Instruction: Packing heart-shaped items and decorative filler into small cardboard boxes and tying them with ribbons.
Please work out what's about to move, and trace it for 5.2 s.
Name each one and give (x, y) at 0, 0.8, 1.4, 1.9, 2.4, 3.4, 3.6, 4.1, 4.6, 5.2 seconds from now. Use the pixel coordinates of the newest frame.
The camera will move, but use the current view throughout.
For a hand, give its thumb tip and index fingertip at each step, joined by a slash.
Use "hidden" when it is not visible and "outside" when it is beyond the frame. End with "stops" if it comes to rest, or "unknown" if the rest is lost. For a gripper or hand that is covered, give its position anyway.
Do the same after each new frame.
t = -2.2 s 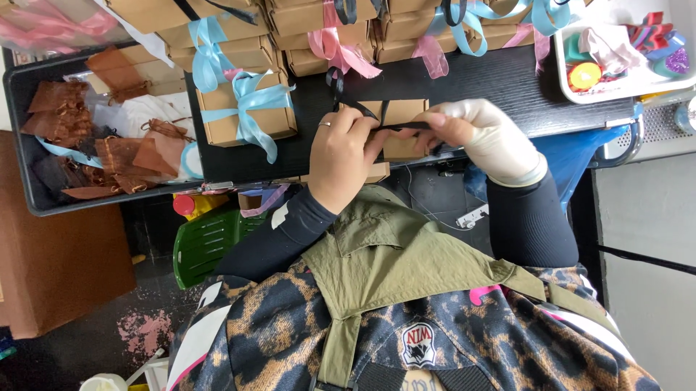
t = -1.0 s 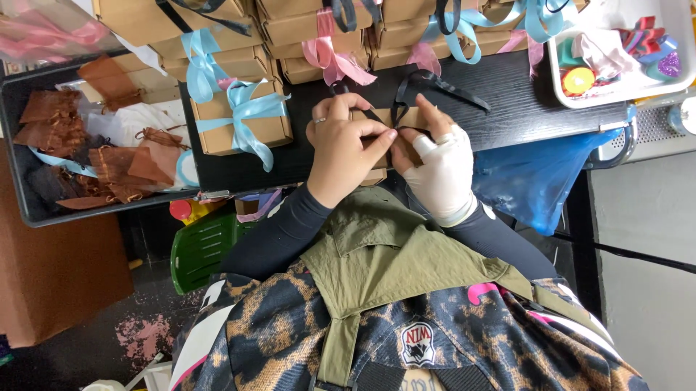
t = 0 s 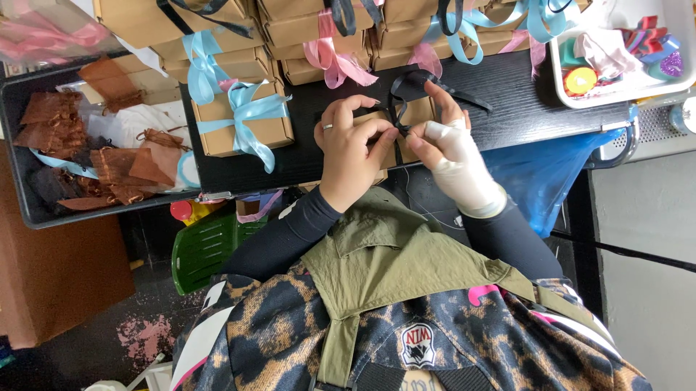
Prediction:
small closed cardboard box: (394, 133) (389, 150) (373, 160) stops
black ribbon: (400, 128) (392, 147) (377, 159) (377, 155) (373, 157) (374, 151) (377, 153) (379, 154) (375, 154) (384, 163)
left hand: (395, 134)/(389, 132) (388, 131)/(385, 99) (361, 150)/(337, 154) (347, 155)/(333, 162) (349, 183)/(336, 184) (371, 158)/(373, 147) (363, 154)/(363, 153) (369, 153)/(375, 126) (376, 160)/(353, 103) (372, 158)/(380, 154)
right hand: (414, 142)/(415, 141) (416, 149)/(421, 153) (388, 172)/(406, 158) (394, 147)/(413, 146) (408, 162)/(378, 153) (396, 157)/(383, 151) (394, 145)/(400, 128) (408, 142)/(410, 165) (377, 178)/(382, 176) (390, 155)/(395, 148)

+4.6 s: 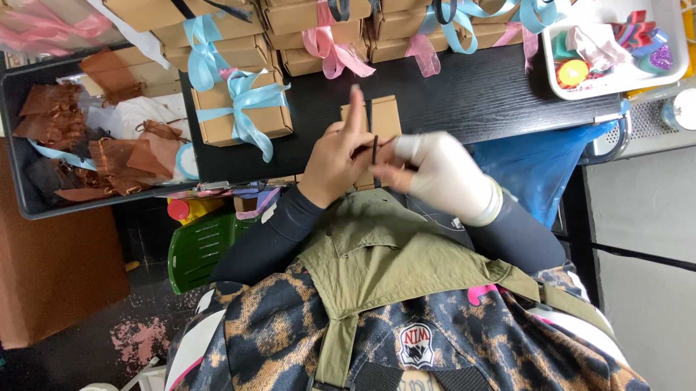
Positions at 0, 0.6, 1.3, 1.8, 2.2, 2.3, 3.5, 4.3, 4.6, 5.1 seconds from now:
small closed cardboard box: (372, 139) (372, 139) (372, 139) (377, 145) (380, 129) (377, 128) (205, 104) (211, 96) stops
black ribbon: (375, 147) (383, 156) (380, 154) (377, 145) (380, 129) (377, 128) (197, 102) (203, 89) stops
left hand: (376, 154)/(353, 95) (372, 151)/(380, 146) (376, 154)/(360, 127) (320, 145)/(309, 145) (328, 152)/(321, 152) (328, 153)/(321, 155) (286, 111)/(184, 98) (229, 140)/(167, 121) (228, 138)/(169, 121) (229, 139)/(163, 122)
right hand: (377, 170)/(382, 168) (390, 148)/(395, 141) (394, 150)/(404, 148) (423, 144)/(426, 150) (445, 132)/(430, 117) (443, 137)/(426, 109) (432, 121)/(422, 126) (378, 168)/(379, 170) (385, 162)/(381, 167) (378, 167)/(371, 168)

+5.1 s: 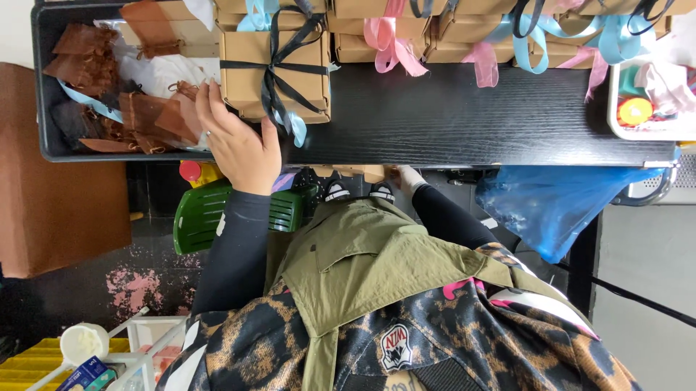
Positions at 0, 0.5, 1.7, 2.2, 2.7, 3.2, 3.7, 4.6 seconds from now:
open cardboard box with hinged lid: (364, 172) (390, 168) (441, 98) (421, 66) (465, 69) stops
blue plastic bag: (549, 204) (549, 204) (549, 204) (549, 204) (588, 191) (586, 184) (588, 184) (584, 178)
left hand: (269, 112)/(209, 83) (271, 106)/(211, 83) (404, 163)/(409, 121) (372, 98)/(367, 77) (469, 210)/(477, 194) (453, 167)/(464, 151) (454, 175)/(469, 152) (457, 179)/(459, 170)
right hand: (395, 165)/(387, 165) (412, 159)/(403, 157) (554, 178)/(529, 187) (541, 180)/(557, 183) (507, 151)/(490, 147) (472, 186)/(495, 179) (438, 183)/(438, 167) (473, 185)/(481, 167)

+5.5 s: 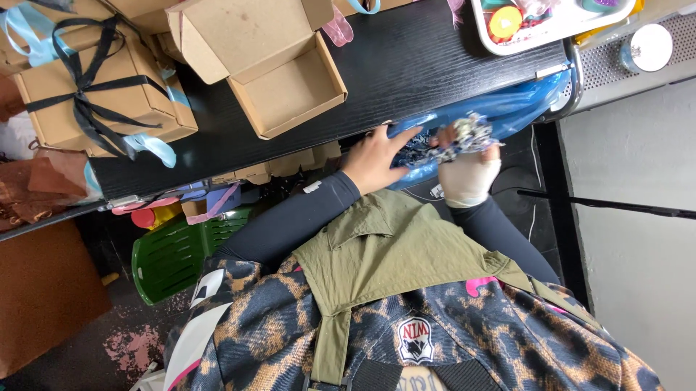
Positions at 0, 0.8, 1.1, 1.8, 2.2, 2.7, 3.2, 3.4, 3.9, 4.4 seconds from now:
open cardboard box with hinged lid: (269, 60) (269, 60) (269, 60) (269, 60) (269, 60) (269, 60) (293, 66) (291, 66) (295, 58) (299, 65)
clump of blue and white shredded filler: (465, 137) (477, 139) (587, 130) (400, 163) (362, 159) (294, 82) (227, 95) (245, 91) (334, 107) (330, 105)
blue plastic bag: (473, 122) (464, 123) (462, 125) (471, 136) stops
left hand: (405, 171)/(416, 131) (400, 154)/(396, 154) (381, 148)/(381, 147) (373, 125)/(417, 146) (341, 125)/(353, 120) (305, 71)/(299, 59) (244, 100)/(225, 95) (280, 85)/(256, 85) (360, 125)/(347, 67) (343, 138)/(327, 129)
right hand: (487, 139)/(464, 131) (471, 150)/(478, 127) (601, 138)/(612, 109) (429, 168)/(420, 137) (377, 169)/(366, 149) (365, 141)/(357, 121) (359, 138)/(352, 111) (358, 138)/(348, 112) (365, 136)/(361, 118) (366, 84)/(377, 82)

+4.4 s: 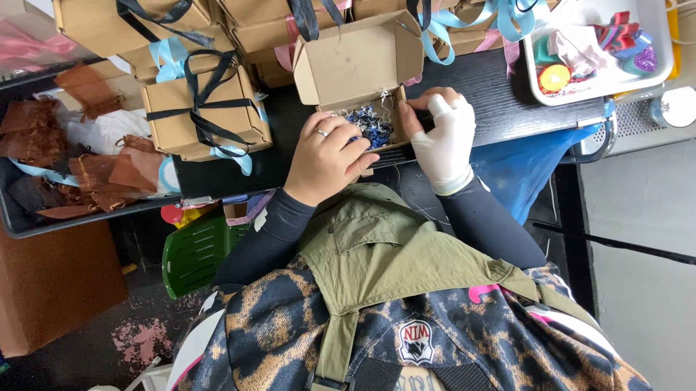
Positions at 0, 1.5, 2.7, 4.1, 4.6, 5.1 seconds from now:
open cardboard box with hinged lid: (359, 92) (365, 96) (366, 100) (376, 87) stops
clump of blue and white shredded filler: (368, 125) (370, 131) (364, 134) (387, 118) stops
pale pink wiping cloth: (580, 49) (580, 49) (580, 49) (588, 29) (608, 36) (632, 45)
red and teal flower-shaped item: (618, 33) (618, 33) (618, 33) (618, 33) (618, 33) (641, 13)
left hand: (376, 157)/(362, 147) (340, 181)/(327, 152) (366, 175)/(343, 152) (377, 156)/(383, 138) (367, 147)/(361, 126) (367, 145)/(360, 125)
right hand: (402, 108)/(413, 107) (391, 165)/(401, 132) (374, 179)/(391, 144) (564, 42)/(593, 17) (675, 14)/outside (620, 52)/(636, 31)

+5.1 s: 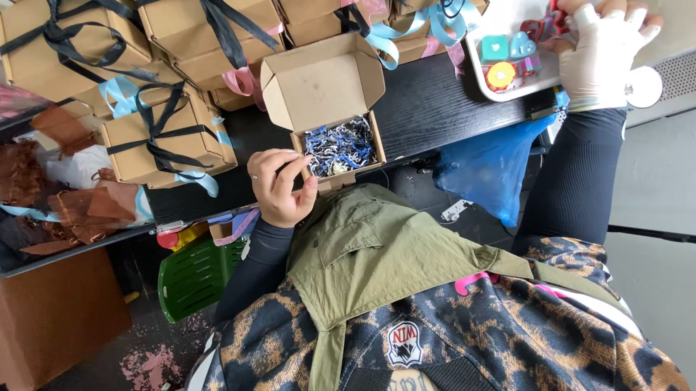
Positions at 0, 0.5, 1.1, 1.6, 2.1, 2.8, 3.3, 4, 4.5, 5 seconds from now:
pale pink wiping cloth: (538, 62) (557, 73) (402, 162) (399, 176) (419, 180) (397, 206) (380, 215) (375, 173) (357, 197) (373, 213)
red and teal flower-shaped item: (558, 22) (521, 58) (373, 192) (364, 194) (366, 193) (354, 196) (357, 186) (344, 167) (337, 167) (347, 184)
left hand: (315, 175)/(306, 158) (304, 170)/(296, 157) (374, 209)/(364, 163) (369, 205)/(357, 159) (375, 209)/(364, 168) (373, 216)/(353, 172) (372, 212)/(338, 147) (363, 186)/(338, 140) (360, 197)/(329, 150) (361, 223)/(339, 161)
right hand: (562, 50)/(573, 30) (518, 65)/(531, 49) (407, 199)/(414, 119) (371, 190)/(371, 176) (420, 171)/(434, 157) (426, 197)/(409, 184) (361, 205)/(367, 192) (379, 174)/(378, 145) (362, 190)/(365, 195) (374, 215)/(370, 210)

